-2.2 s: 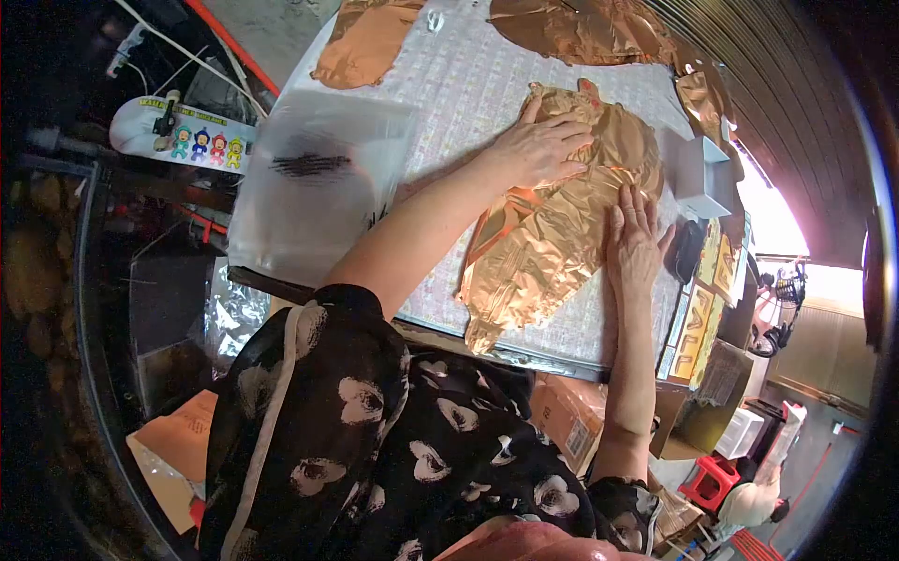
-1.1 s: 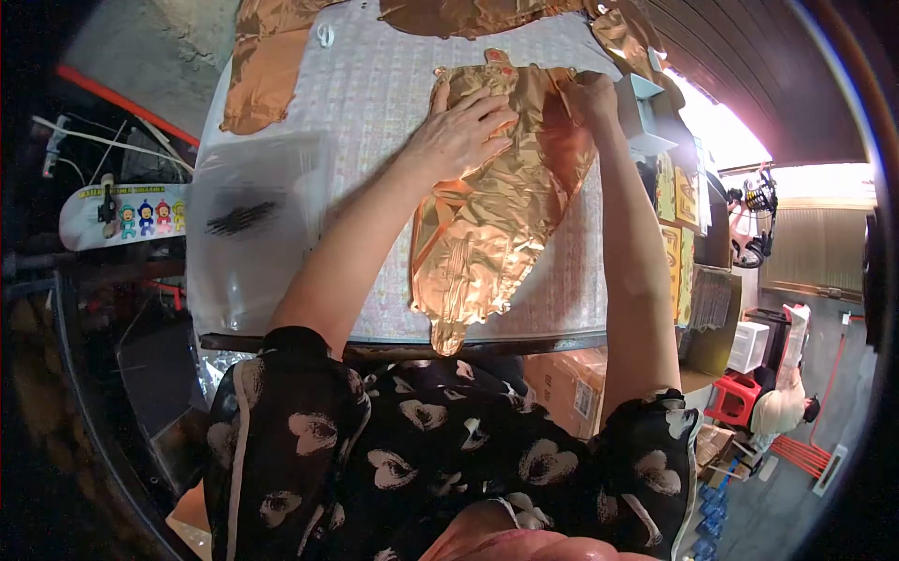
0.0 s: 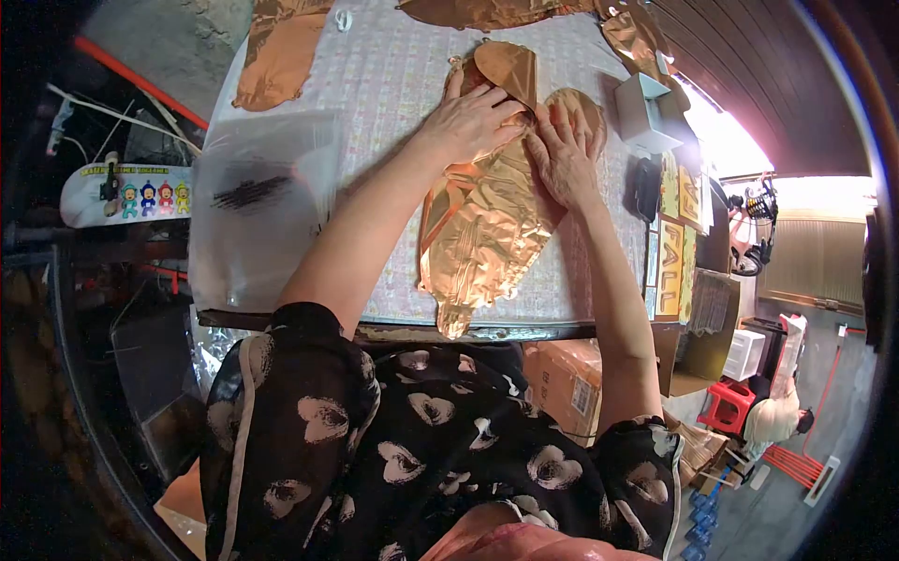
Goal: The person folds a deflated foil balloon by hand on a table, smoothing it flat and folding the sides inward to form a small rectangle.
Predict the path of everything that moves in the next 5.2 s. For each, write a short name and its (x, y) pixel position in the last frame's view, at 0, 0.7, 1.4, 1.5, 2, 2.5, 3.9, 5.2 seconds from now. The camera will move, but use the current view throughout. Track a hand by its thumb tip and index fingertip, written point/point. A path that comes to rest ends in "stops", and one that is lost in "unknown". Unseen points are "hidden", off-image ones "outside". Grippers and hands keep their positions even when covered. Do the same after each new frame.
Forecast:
right hand: (530, 138)/(539, 105) (530, 137)/(533, 102) (533, 136)/(535, 105) (533, 137)/(534, 105) (531, 139)/(530, 107) (527, 137)/(528, 105) (533, 98)/(529, 80) (461, 85)/(470, 28)

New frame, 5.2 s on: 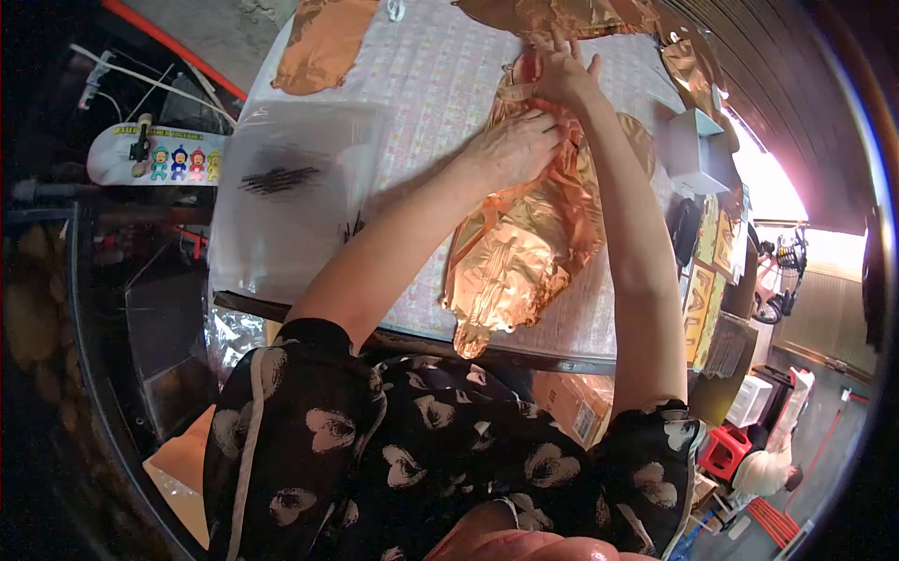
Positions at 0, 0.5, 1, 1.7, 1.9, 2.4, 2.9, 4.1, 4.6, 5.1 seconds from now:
copper-gold foil balloon: (534, 203) (529, 210) (544, 209) (533, 207) (531, 205) (531, 213) (532, 222) (536, 204) (534, 197) (526, 202)
left hand: (553, 150)/(560, 137) (556, 149)/(562, 134) (558, 145)/(564, 129) (557, 145)/(563, 129) (558, 145)/(563, 129) (560, 147)/(566, 131) (559, 143)/(568, 127) (555, 148)/(571, 136) (549, 147)/(557, 142) (547, 139)/(560, 110)
right hand: (512, 93)/(528, 34) (573, 158)/(576, 136) (463, 302)/(449, 265) (585, 200)/(603, 167) (585, 199)/(603, 167) (586, 209)/(599, 179) (467, 330)/(461, 291) (604, 162)/(607, 149) (617, 193)/(632, 166) (570, 171)/(590, 145)

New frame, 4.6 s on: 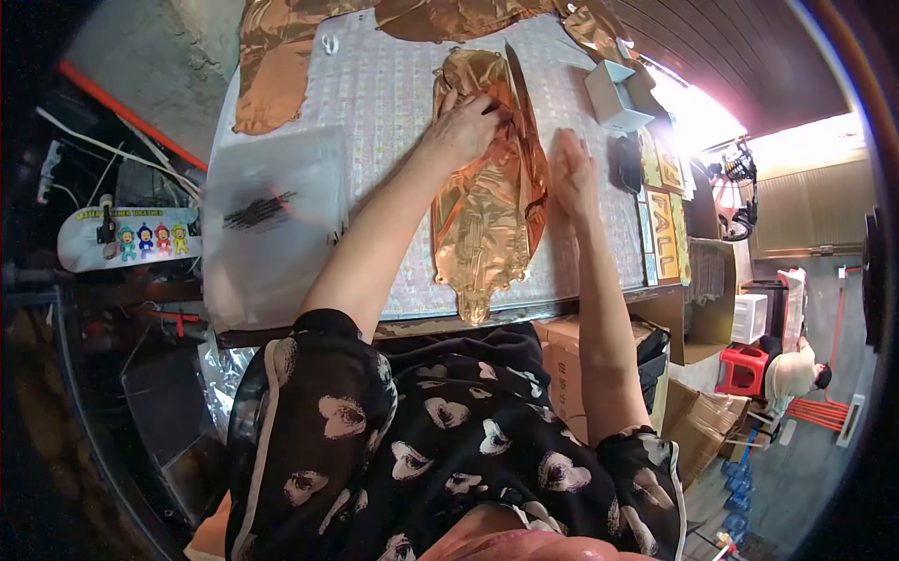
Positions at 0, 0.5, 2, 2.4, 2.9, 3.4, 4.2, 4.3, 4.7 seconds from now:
copper-gold foil balloon: (487, 175) (482, 179) (473, 178) (468, 178) (470, 195) (474, 194) (476, 196) (475, 194) (475, 184)
left hand: (488, 127)/(494, 122) (485, 120)/(489, 94) (480, 113)/(487, 50) (508, 93)/(512, 80) (516, 109)/(508, 95) stops
right hand: (558, 149)/(563, 123) (512, 142)/(522, 116) (489, 143)/(503, 118) (488, 144)/(503, 117) (489, 150)/(497, 119) (508, 224)/(538, 183) (509, 237)/(516, 194) (505, 241)/(516, 199) (487, 158)/(517, 125)

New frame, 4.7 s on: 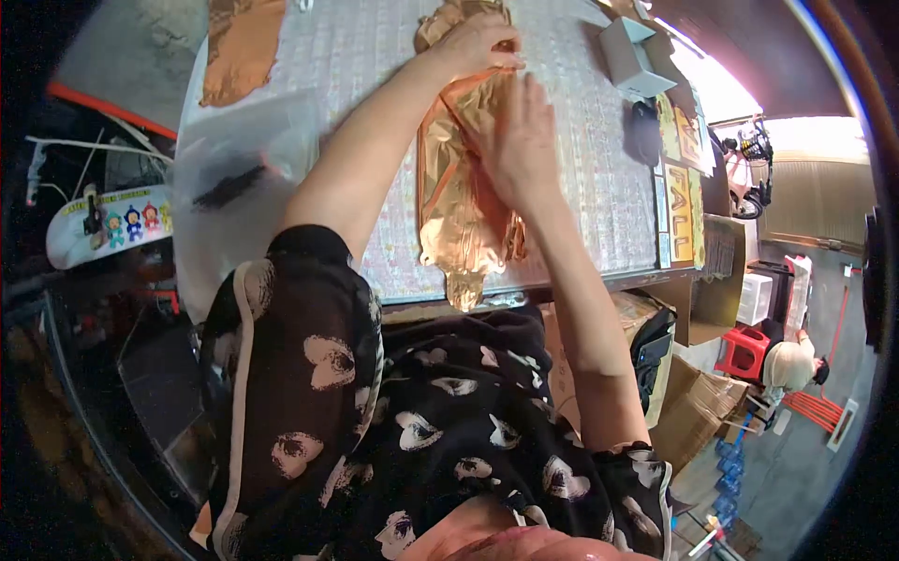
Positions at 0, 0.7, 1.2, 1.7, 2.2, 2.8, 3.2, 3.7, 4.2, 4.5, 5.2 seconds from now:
left hand: (520, 65)/(516, 47) (520, 65)/(511, 20) outside (432, 31)/(417, 33) (444, 13)/(448, 14) (454, 12)/(462, 7) (457, 12)/(467, 7) outside (458, 7)/outside (446, 11)/outside (519, 76)/(523, 39)
right hand: (483, 119)/(520, 81) (438, 140)/(468, 90) (438, 140)/(461, 92) (441, 139)/(464, 92) (464, 128)/(503, 81) (475, 124)/(509, 81) (478, 126)/(511, 81) (484, 134)/(507, 79) (472, 142)/(482, 84) (455, 133)/(467, 95) (455, 133)/(466, 94)

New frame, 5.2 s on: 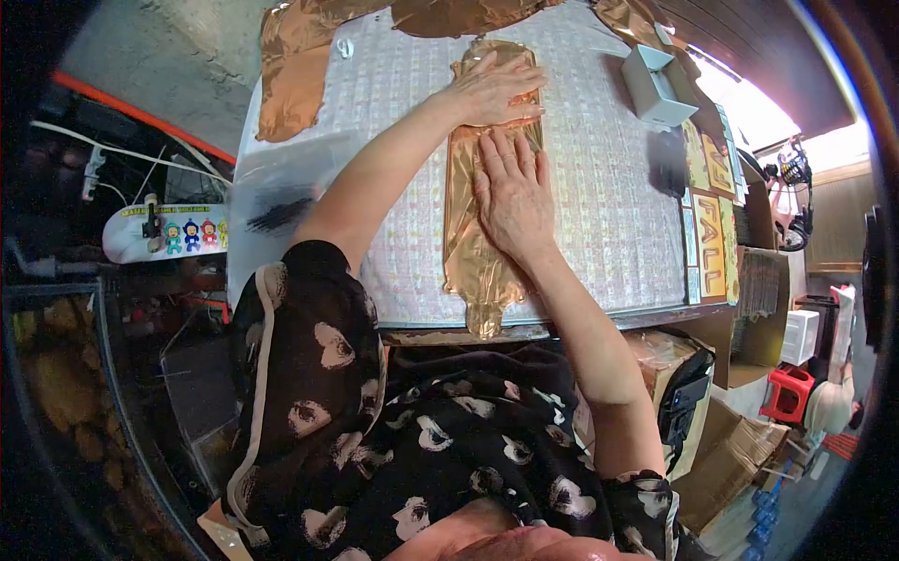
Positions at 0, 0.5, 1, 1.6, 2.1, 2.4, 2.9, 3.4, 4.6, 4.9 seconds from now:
copper-gold foil balloon: (490, 175) (493, 180) (492, 182) (493, 181) (495, 183) (497, 184) (502, 109) (507, 110) (500, 111) (495, 109)
right hand: (479, 173)/(489, 135) (458, 195)/(459, 151) (540, 173)/(518, 141) (539, 171)/(514, 150) (539, 168)/(514, 150) (541, 167)/(514, 148) (535, 157)/(537, 143) (531, 166)/(532, 155) (532, 168)/(543, 157) (532, 167)/(545, 158)

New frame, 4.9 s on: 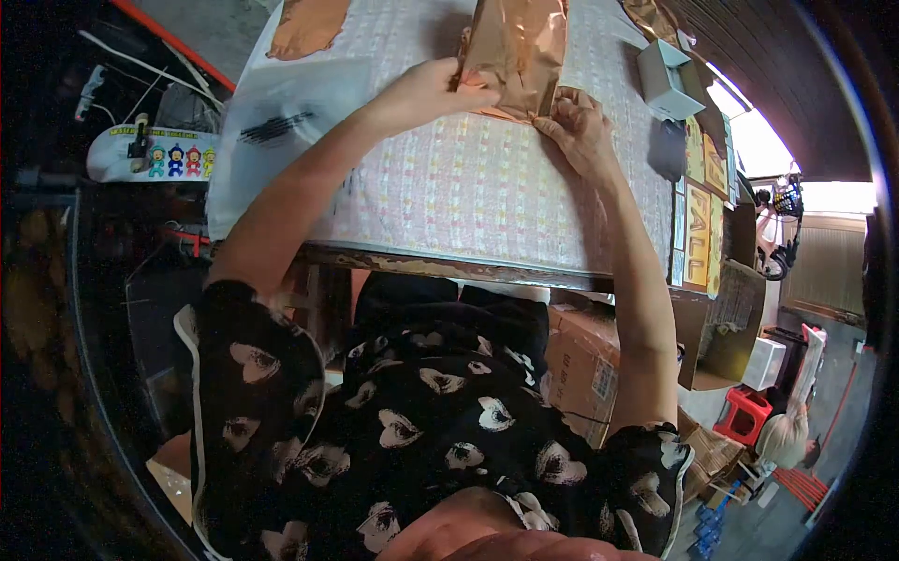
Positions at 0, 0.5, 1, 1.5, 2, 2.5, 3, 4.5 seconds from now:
copper-gold foil balloon: (514, 59) (500, 66) (496, 66) (492, 65) (498, 63) (495, 63) (497, 65) (503, 70)
left hand: (492, 96)/(485, 105) (458, 103)/(447, 107) (459, 105)/(441, 115) (455, 100)/(443, 94) (484, 112)/(487, 75) (482, 88)/(480, 50) (488, 95)/(491, 59) unknown
right hand: (538, 121)/(552, 117) (543, 112)/(552, 98) (506, 92)/(529, 55) (500, 93)/(532, 64) (504, 86)/(533, 61) (507, 66)/(532, 43) (508, 66)/(532, 44) (547, 105)/(540, 117)

